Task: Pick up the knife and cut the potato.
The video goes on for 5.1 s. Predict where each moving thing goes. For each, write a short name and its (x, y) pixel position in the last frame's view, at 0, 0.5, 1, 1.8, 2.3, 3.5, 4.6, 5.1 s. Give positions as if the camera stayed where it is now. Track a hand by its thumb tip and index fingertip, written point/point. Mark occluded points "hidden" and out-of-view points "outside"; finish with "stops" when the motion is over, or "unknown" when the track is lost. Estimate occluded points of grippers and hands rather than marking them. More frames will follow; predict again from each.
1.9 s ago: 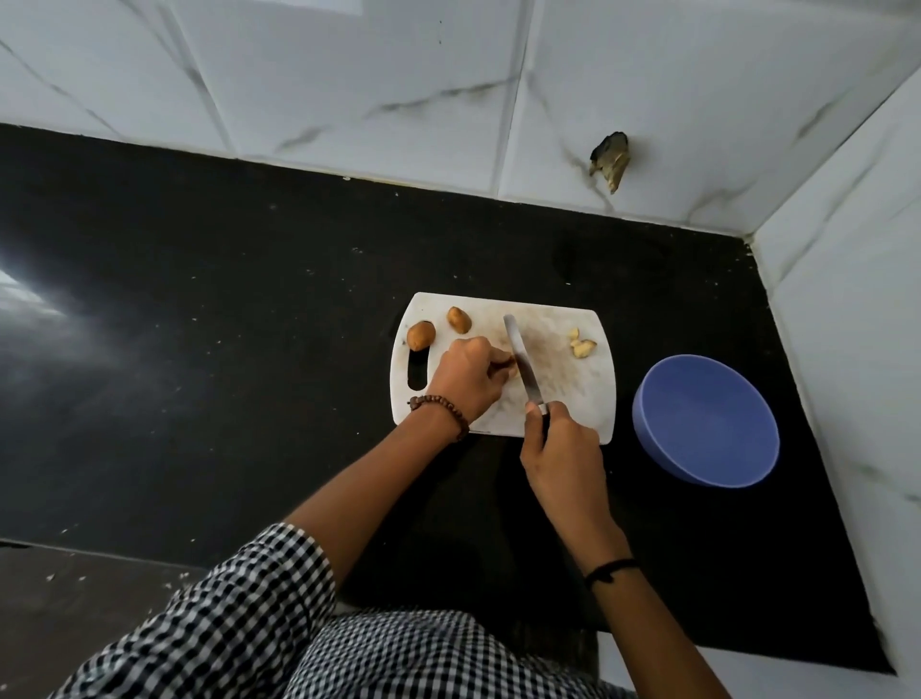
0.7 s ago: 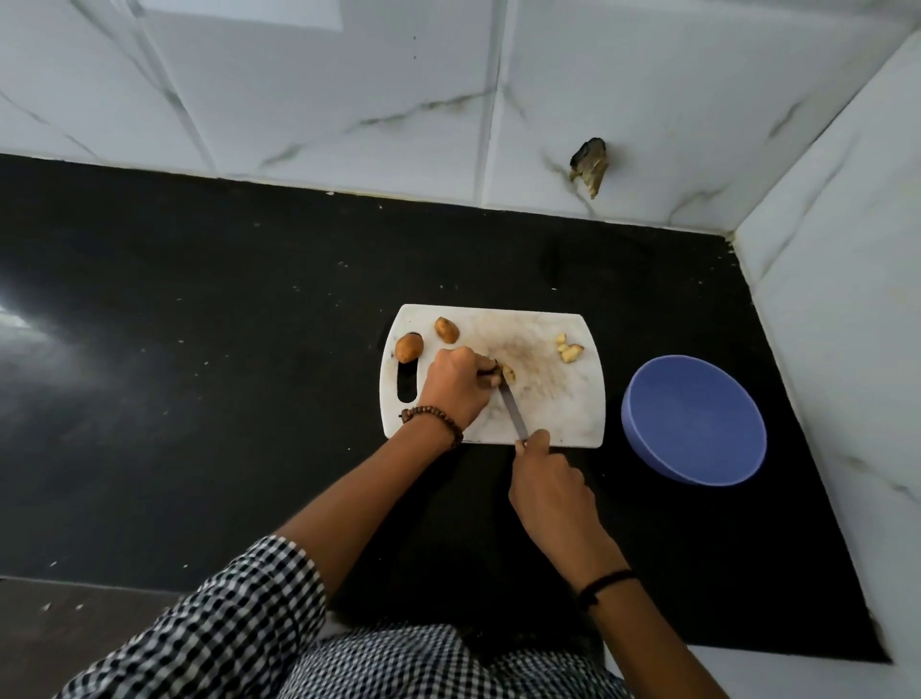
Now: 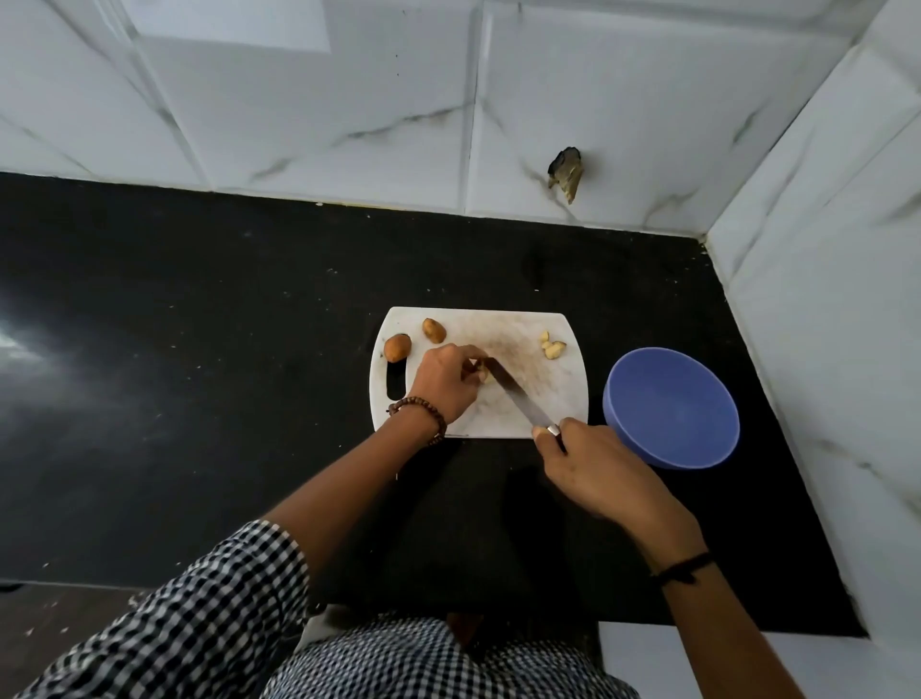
black-handled kitchen knife: (527, 404) (491, 310) (496, 304) (482, 264) (519, 313) (493, 385) (513, 417) (523, 391)
cut potato half: hidden (489, 368) (488, 361) (453, 325) stops
left hand: (478, 371)/(484, 355) (461, 382)/(466, 365) (467, 378)/(463, 361) (468, 367)/(465, 357) (479, 381)/(482, 367) (476, 376)/(476, 368) (478, 375)/(473, 370) (485, 364)/(480, 355)
right hand: (533, 429)/(544, 454) (486, 374)/(502, 348) (488, 366)/(500, 347) (457, 323)/(476, 305) (494, 358)/(509, 356) (498, 416)/(508, 423) (524, 450)/(535, 454) (523, 415)/(537, 439)

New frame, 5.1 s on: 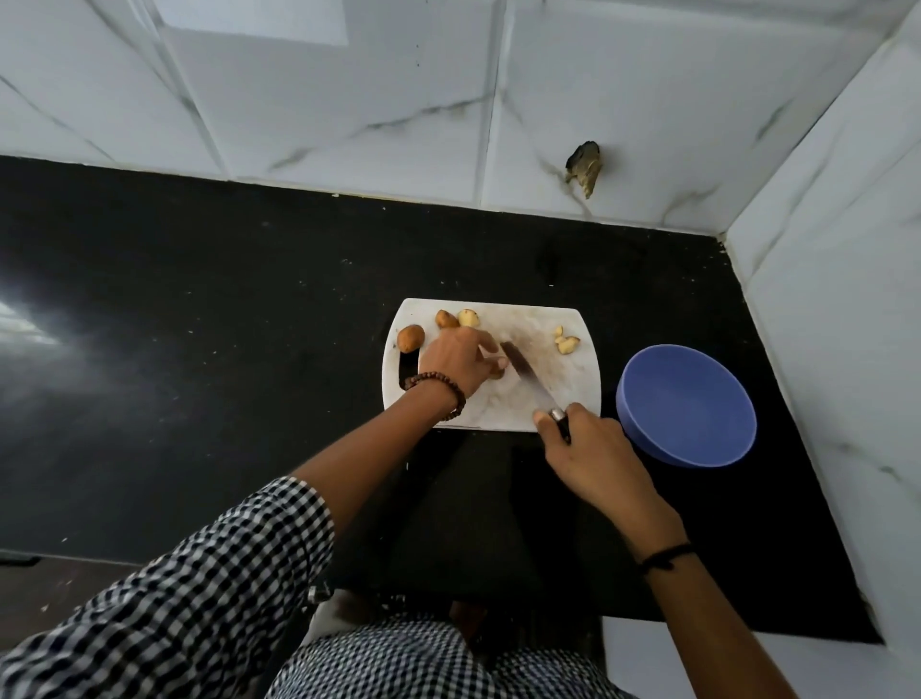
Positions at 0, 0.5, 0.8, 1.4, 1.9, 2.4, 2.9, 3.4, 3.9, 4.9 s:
black-handled kitchen knife: (537, 385) (519, 313) (508, 306) (507, 348) (507, 358) (506, 365) (516, 406) (541, 410) (524, 308) (570, 276)
small potato: (497, 363) (504, 367) (496, 361) (501, 367) (497, 368) (498, 366) (497, 367) (500, 371) (503, 370) (550, 343)
left hand: (498, 357)/(493, 349) (501, 358)/(496, 351) (495, 361)/(493, 354) (492, 368)/(501, 362) (485, 367)/(497, 364) (489, 366)/(495, 360) (489, 366)/(495, 361) (491, 370)/(493, 361) (499, 379)/(501, 361) (541, 342)/(543, 322)
right hand: (536, 410)/(549, 434) (502, 373)/(522, 351) (506, 367)/(516, 347) (514, 371)/(514, 396) (508, 385)/(514, 408) (505, 389)/(509, 416) (515, 437)/(522, 463) (549, 431)/(551, 469) (509, 379)/(528, 349) (559, 338)/(568, 323)

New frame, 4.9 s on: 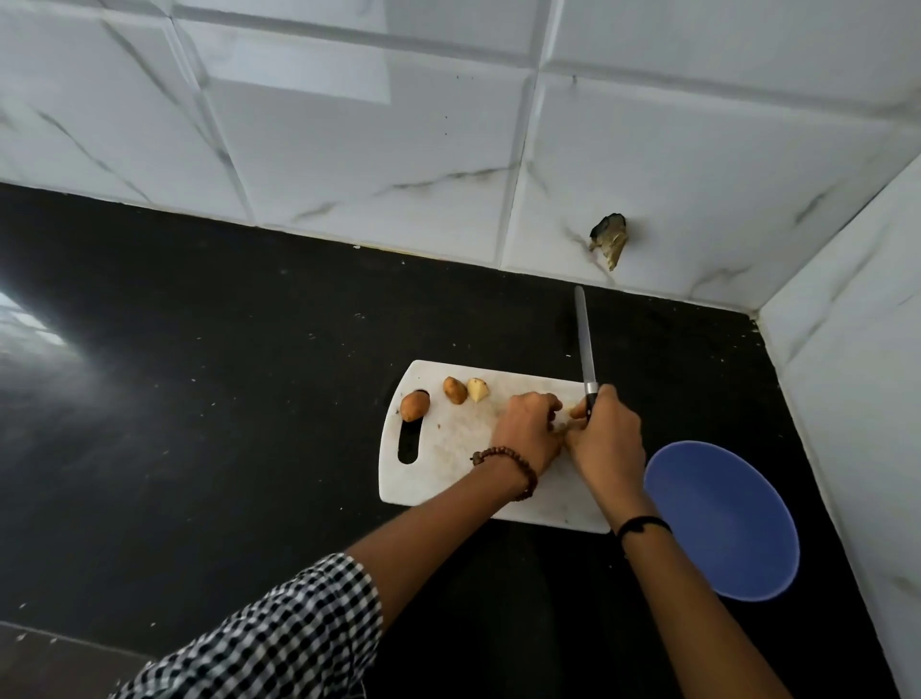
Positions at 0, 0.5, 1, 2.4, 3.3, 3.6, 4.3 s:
black-handled kitchen knife: (587, 353) (503, 334) (523, 340) (542, 404) (508, 433) (500, 420) (503, 447)
cut potato half: (478, 389) (483, 392) (507, 395) (499, 437) stops
left hand: (552, 421)/(556, 398) (476, 394)/(484, 368) (490, 392)/(504, 375) (494, 432)/(496, 413) (492, 438)/(495, 420) (484, 440)/(493, 426) (493, 437)/(493, 420)
right hand: (573, 418)/(583, 403) (493, 395)/(506, 371) (508, 398)/(514, 382) (515, 447)/(533, 435) (504, 461)/(507, 480) (494, 452)/(506, 465) (498, 483)/(506, 501)

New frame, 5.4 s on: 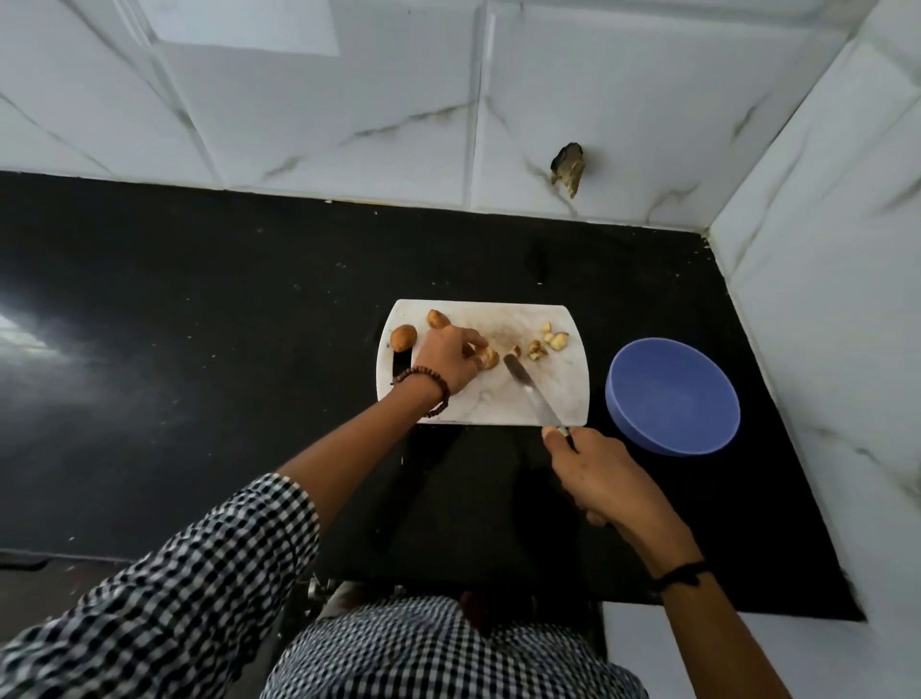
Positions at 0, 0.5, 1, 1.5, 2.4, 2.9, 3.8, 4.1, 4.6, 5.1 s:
black-handled kitchen knife: (535, 396) (522, 362) (513, 305) (486, 298) (491, 319) (496, 338) (506, 351) (508, 348) (501, 347) (503, 366)
cut potato half: (486, 357) (485, 355) (485, 354) (464, 349) (473, 351) (480, 352) (492, 356) stops
cut potato chunk: hidden hidden hidden (483, 342) (471, 327) stops
right hand: (546, 422)/(548, 456) (523, 379)/(525, 409) (483, 346)/(509, 339) (484, 331)/(494, 327) (491, 346)/(504, 342) (497, 359)/(502, 359) (512, 378)/(517, 394) (510, 375)/(517, 389) (499, 374)/(512, 360) (500, 404)/(514, 381)

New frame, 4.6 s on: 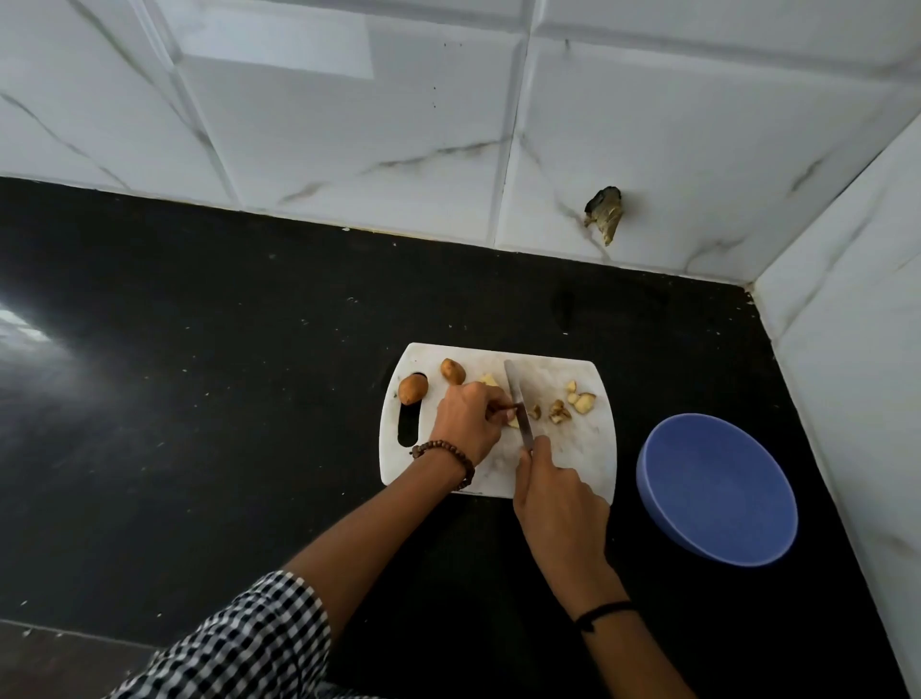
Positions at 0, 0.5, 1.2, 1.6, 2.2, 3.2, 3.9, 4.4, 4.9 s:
black-handled kitchen knife: (521, 414) (522, 434) (548, 486) (567, 465) (517, 430) (517, 426) (519, 479) (554, 482) (537, 353)
left hand: (510, 410)/(513, 405) (508, 408)/(510, 405) (502, 408)/(526, 398) (522, 415)/(533, 401) (486, 420)/(494, 408) (503, 422)/(507, 411) (509, 420)/(503, 410) (507, 429)/(508, 412) (510, 431)/(512, 409)
right hand: (517, 446)/(532, 428) (516, 480)/(533, 451) (557, 515)/(566, 521) (566, 495)/(575, 514) (514, 453)/(522, 477) (504, 461)/(515, 465) (505, 518)/(511, 534) (530, 514)/(546, 542) (519, 429)/(541, 393)

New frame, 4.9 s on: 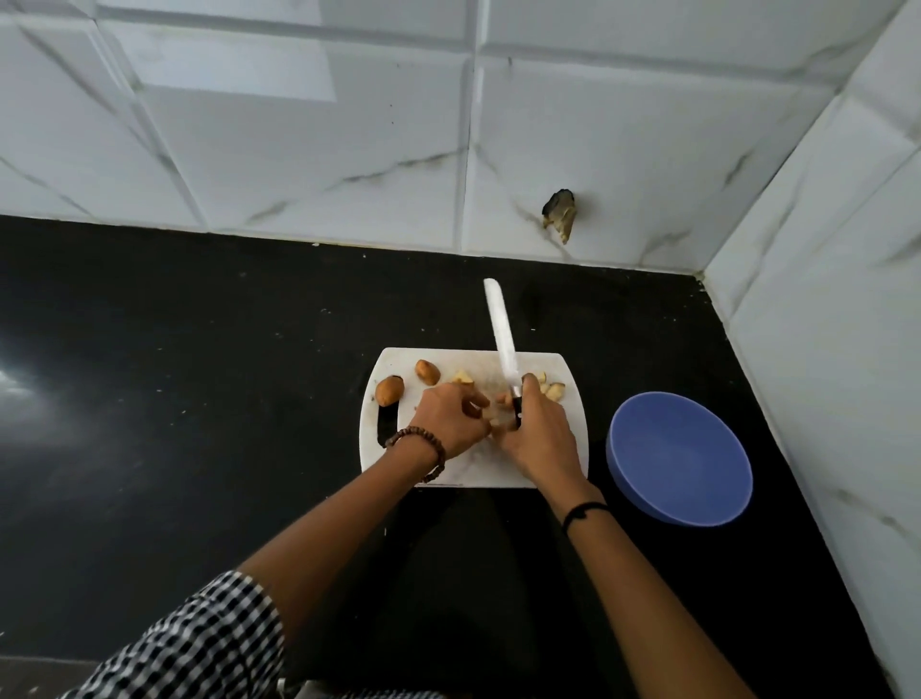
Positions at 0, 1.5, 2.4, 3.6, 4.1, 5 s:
black-handled kitchen knife: (505, 346) (473, 330) (501, 354) (480, 402) (476, 410) (512, 437)
cut potato half: (494, 414) hidden hidden (523, 404) stops
cut potato chunk: (463, 378) (470, 383) (479, 413) (472, 413) (470, 413) (478, 408)
left hand: (485, 422)/(486, 401) (452, 381)/(464, 371) (470, 414)/(471, 387) (464, 408)/(472, 399) (466, 409)/(468, 401) (482, 409)/(479, 395)
right hand: (494, 419)/(512, 384) (474, 383)/(485, 360) (495, 408)/(504, 399) (473, 441)/(489, 433) (476, 457)/(492, 432) (510, 471)/(518, 488)

